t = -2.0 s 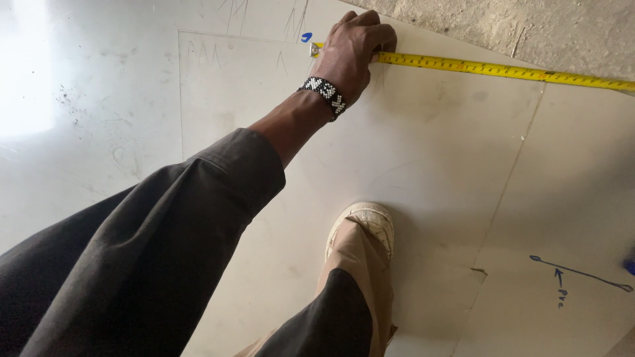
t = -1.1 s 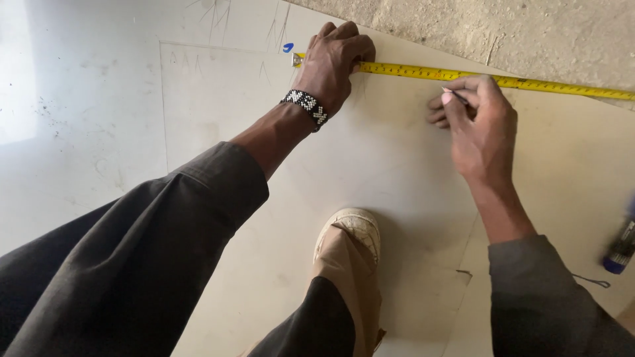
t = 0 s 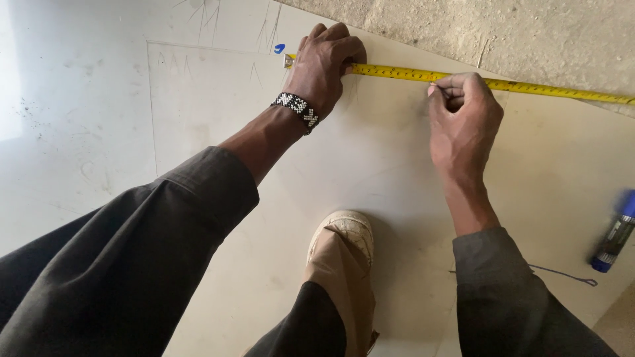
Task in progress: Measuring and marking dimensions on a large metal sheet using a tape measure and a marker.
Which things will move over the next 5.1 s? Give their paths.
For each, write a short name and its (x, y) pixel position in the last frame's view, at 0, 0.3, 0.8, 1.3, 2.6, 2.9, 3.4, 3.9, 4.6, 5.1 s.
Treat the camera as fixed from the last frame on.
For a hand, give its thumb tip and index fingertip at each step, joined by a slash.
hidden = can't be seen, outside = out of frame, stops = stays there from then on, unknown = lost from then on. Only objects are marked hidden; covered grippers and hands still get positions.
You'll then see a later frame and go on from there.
yellow tape measure: (435, 76) (435, 78) (460, 80) (442, 78) (509, 86) (512, 87) stops
thin blue pen: (443, 92) (441, 93) (442, 107) (446, 91) (505, 128) (501, 130) stops
right hand: (432, 88)/(438, 89) (432, 90)/(437, 91) (426, 117)/(421, 119) (437, 90)/(438, 93) (495, 120)/(483, 115) (493, 123)/(481, 115) stops

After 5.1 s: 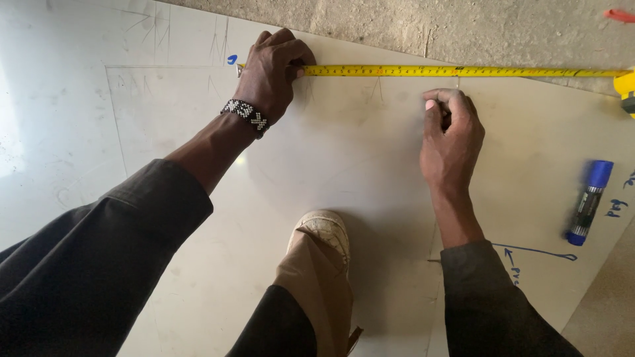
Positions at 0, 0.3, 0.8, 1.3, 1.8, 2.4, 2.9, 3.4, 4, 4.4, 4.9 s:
yellow tape measure: (451, 71) (448, 71) (454, 72) outside outside (567, 139) outside outside outside outside (571, 199)
thin blue pen: (443, 111) (444, 111) (444, 110) (546, 117) (540, 126) (533, 137) outside (486, 139) (432, 86) (382, 167) (610, 195)
left hand: (293, 70)/(310, 67) (292, 70)/(309, 67) (293, 69)/(310, 68) (294, 72)/(310, 68) (326, 55)/(341, 65) (466, 159)/(474, 85) (370, 78)/(402, 51) (344, 46)/(364, 46) (270, 29)/(291, 25) (307, 43)/(328, 38) (361, 82)/(380, 87)
right hand: (435, 108)/(425, 101) (436, 108)/(426, 100) (436, 107)/(426, 100) (538, 120)/(538, 105) (603, 89)/outside (494, 126)/(524, 122) outside (475, 135)/(488, 125) (430, 85)/(431, 96) (372, 162)/(370, 164) (574, 194)/(598, 171)

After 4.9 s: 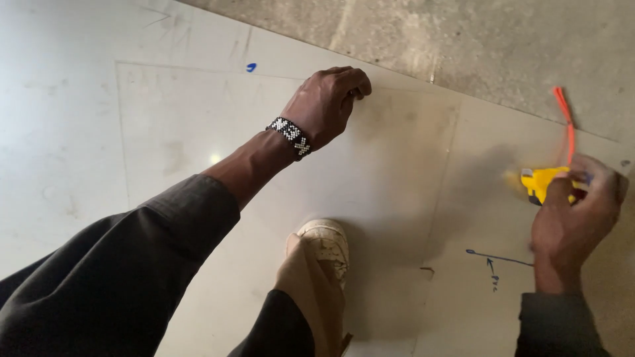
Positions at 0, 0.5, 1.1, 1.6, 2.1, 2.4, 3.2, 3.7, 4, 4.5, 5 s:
yellow tape measure: (544, 184) (435, 126) (530, 69) (557, 84) (564, 86) (569, 87) (558, 88) (565, 88) (560, 90) (560, 90) (565, 91)
left hand: (345, 93)/(363, 97) (415, 148)/(432, 114) (314, 89)/(316, 88) (269, 91)/(274, 90) (335, 87)/(348, 81) (334, 83)/(351, 83) (333, 84)/(350, 81) (302, 77)/(313, 83) (278, 80)/(301, 83) (314, 79)/(313, 80) (302, 79)/(319, 85)
right hand: (551, 181)/(569, 158) (413, 147)/(433, 109) (521, 79)/(547, 43) (571, 116)/(546, 97) (540, 90)/(557, 78) (539, 95)/(550, 85) (537, 95)/(550, 83) (536, 96)/(549, 78) (534, 99)/(546, 83) (535, 98)/(543, 86) (536, 96)/(558, 70)

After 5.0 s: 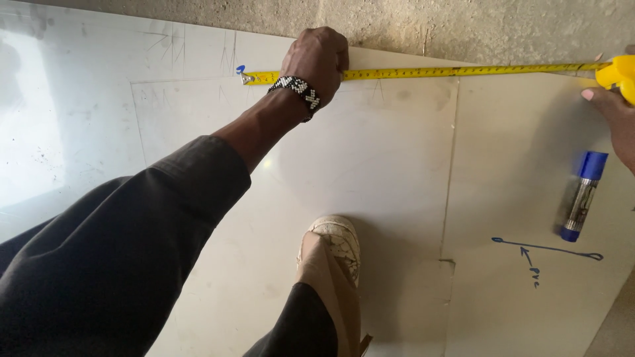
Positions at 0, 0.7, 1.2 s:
left hand: (324, 67)/(340, 74) (330, 74)/(343, 76) (337, 75)/(344, 75)
right hand: (582, 89)/(611, 60) (583, 92)/(591, 78) (578, 91)/(591, 76)

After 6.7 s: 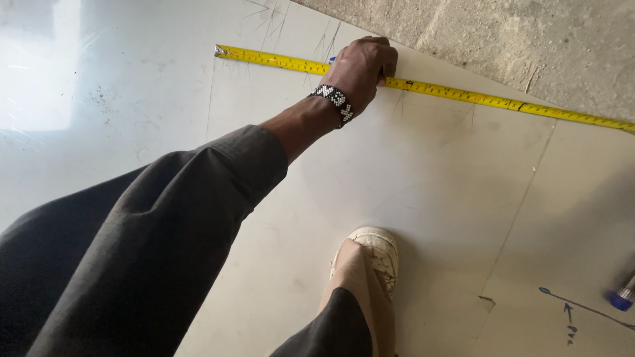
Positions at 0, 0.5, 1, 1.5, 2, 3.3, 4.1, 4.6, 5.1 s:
yellow tape measure: (446, 92) (446, 90) (440, 90) (423, 87) (421, 87) (428, 89) (437, 90) (440, 91) (447, 91)
thin blue pen: hidden hidden (591, 119) (449, 99) (449, 101) (480, 143) (486, 118) (488, 116) (559, 96)

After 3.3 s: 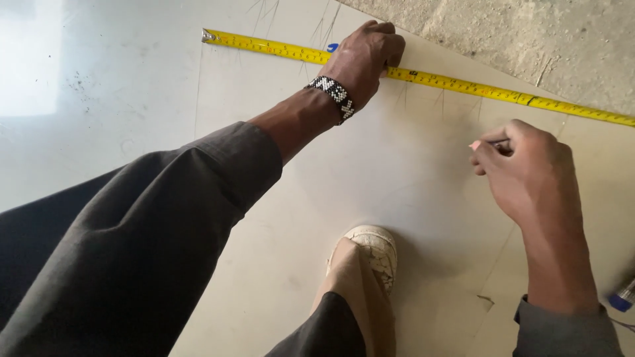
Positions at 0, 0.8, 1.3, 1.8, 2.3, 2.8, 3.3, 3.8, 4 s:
yellow tape measure: (437, 81) (446, 83) (449, 84) (457, 85) (472, 86) (473, 88) stops
thin blue pen: (493, 143) (499, 115) (501, 113) (579, 93) (595, 108) (596, 108) (595, 108) (621, 105) (596, 116)
left hand: (371, 60)/(386, 70) (374, 62)/(388, 70) (373, 64)/(388, 70) (383, 63)/(393, 72) (408, 65)/(425, 75) stops
right hand: (480, 145)/(476, 157) (488, 104)/(494, 119) (488, 104)/(493, 121) (558, 97)/(573, 82) (573, 112)/(578, 104) (577, 109)/(575, 102) (575, 112)/(576, 107) (605, 105)/(602, 93) (583, 111)/(573, 105)

